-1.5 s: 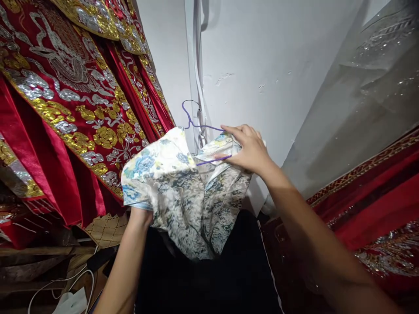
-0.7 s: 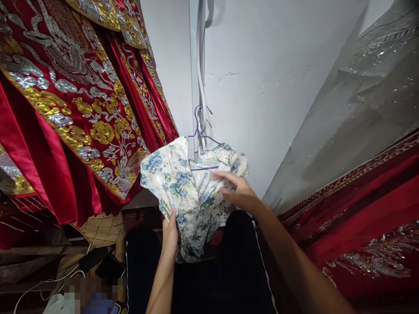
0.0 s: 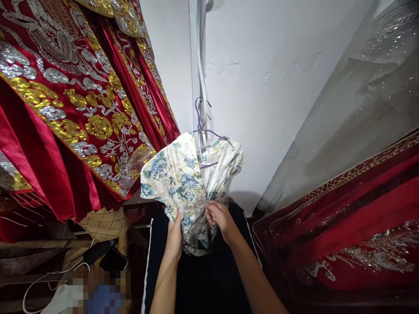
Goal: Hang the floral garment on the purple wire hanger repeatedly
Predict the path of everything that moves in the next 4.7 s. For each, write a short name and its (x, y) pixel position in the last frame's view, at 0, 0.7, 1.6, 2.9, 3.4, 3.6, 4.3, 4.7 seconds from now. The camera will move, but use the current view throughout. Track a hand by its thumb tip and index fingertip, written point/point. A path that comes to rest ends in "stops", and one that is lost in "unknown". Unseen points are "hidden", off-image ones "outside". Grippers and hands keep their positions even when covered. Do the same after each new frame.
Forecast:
floral garment: (193, 190) (208, 183) (201, 184) (206, 208) (206, 235) (208, 207) (195, 202) (211, 192)
purple wire hanger: (202, 144) (198, 141) (198, 141) (180, 143) (195, 146) (195, 146) (208, 148) (203, 143)
left hand: (178, 211)/(178, 206) (207, 223)/(209, 226) (202, 157)/(205, 149) (176, 201)/(180, 208) (191, 201)/(204, 204) (196, 211)/(193, 221) (167, 163)/(171, 157) (165, 153)/(170, 151)
right hand: (205, 203)/(208, 214) (209, 188)/(209, 200) (210, 150)/(207, 162) (214, 206)/(213, 217) (204, 218)/(205, 219) (212, 172)/(207, 163) (216, 178)/(207, 176) (255, 154)/(252, 144)

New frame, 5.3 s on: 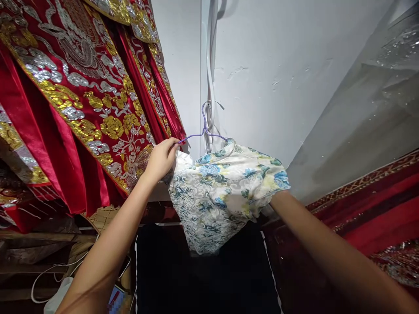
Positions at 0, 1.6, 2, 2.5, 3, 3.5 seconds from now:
floral garment: (219, 192) (167, 250) (215, 181) (215, 196) (209, 193) (211, 187)
purple wire hanger: (208, 144) (198, 178) (231, 133) (218, 151) stops
left hand: (179, 147)/(183, 146) (219, 163)/(206, 158) (176, 179)/(181, 174) (203, 216)/(196, 201) (205, 221)/(200, 207) (216, 233)/(209, 219)
right hand: (259, 151)/(243, 152) (209, 196)/(219, 156) (238, 156)/(244, 139) (231, 178)/(230, 158) (211, 222)/(211, 238) (214, 226)/(210, 242)

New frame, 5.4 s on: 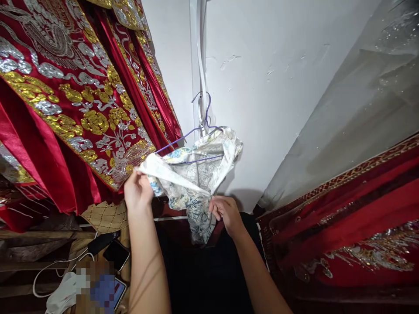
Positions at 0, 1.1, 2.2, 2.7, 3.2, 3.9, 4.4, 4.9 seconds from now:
floral garment: (196, 179) (213, 211) (201, 201) (220, 189) (254, 211) (168, 208) (198, 188) (191, 185)
purple wire hanger: (200, 143) (206, 142) (219, 147) (210, 139) (222, 145) (182, 154) (198, 143) (202, 143)
right hand: (212, 197)/(210, 213) (216, 192)/(218, 189) (238, 183)/(225, 166) (267, 142)/(257, 157) (240, 163)/(236, 169) (206, 157)/(207, 133) (225, 163)/(218, 136) (211, 199)/(209, 206)

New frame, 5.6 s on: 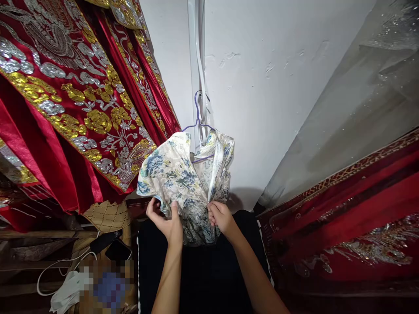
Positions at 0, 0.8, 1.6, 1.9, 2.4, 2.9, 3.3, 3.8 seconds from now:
floral garment: (190, 185) (198, 176) (203, 174) (196, 178) (210, 194) (204, 217) (200, 202) (196, 198)
purple wire hanger: (200, 140) (199, 131) (199, 131) (190, 141) (181, 139) (200, 144) (200, 144) (206, 145)
left hand: (177, 202)/(158, 197) (209, 203)/(209, 201) (180, 135)/(181, 136) (137, 161)/(142, 163) (187, 192)/(189, 194) (202, 188)/(207, 192) (172, 203)/(169, 207) (166, 177)/(156, 184)
right hand: (206, 202)/(210, 213) (205, 138)/(203, 146) (201, 159)/(201, 166) (203, 186)/(205, 196) (215, 208)/(218, 218) (203, 198)/(202, 194) (215, 158)/(216, 161) (218, 161)/(224, 166)

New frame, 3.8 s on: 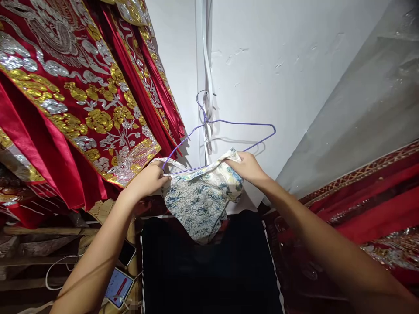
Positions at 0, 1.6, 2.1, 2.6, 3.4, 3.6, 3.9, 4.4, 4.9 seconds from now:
floral garment: (202, 197) (210, 189) (218, 182) (215, 201) (188, 174) (195, 174) (206, 189) (204, 182) (207, 178)
purple wire hanger: (215, 143) (205, 131) (204, 130) (179, 151) (214, 126) (206, 128) (213, 143) stops
left hand: (170, 176)/(161, 183) (189, 143)/(187, 134) (184, 152)/(178, 134) (179, 149)/(182, 145) unknown
right hand: (224, 160)/(230, 165) (218, 151)/(211, 151) (246, 146)/(244, 154) (256, 202)/(215, 178) (238, 159)/(253, 127) (235, 159)/(244, 125) (248, 168)/(258, 139) (215, 205)/(221, 216) (211, 217)/(216, 231)

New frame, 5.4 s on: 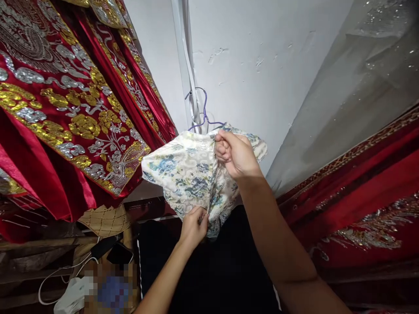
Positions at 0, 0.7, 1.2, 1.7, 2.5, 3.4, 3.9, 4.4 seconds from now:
floral garment: (202, 179) (204, 175) (210, 188) (198, 227) (199, 190) (208, 193) (213, 184) (208, 179)
purple wire hanger: (206, 128) (201, 133) (189, 142) (200, 134) (200, 134) (209, 140) (198, 138) (200, 134)
left hand: (207, 216)/(208, 220) (161, 137)/(161, 136) (175, 190)/(177, 191) (192, 190)/(196, 190) (163, 177)/(158, 186) (171, 149)/(180, 138) (172, 139)/(173, 140) (158, 146)/(159, 150)
right hand: (213, 129)/(216, 142) (208, 169)/(210, 179) (221, 196)/(225, 212) (200, 216)/(199, 216) (231, 153)/(239, 159) unknown

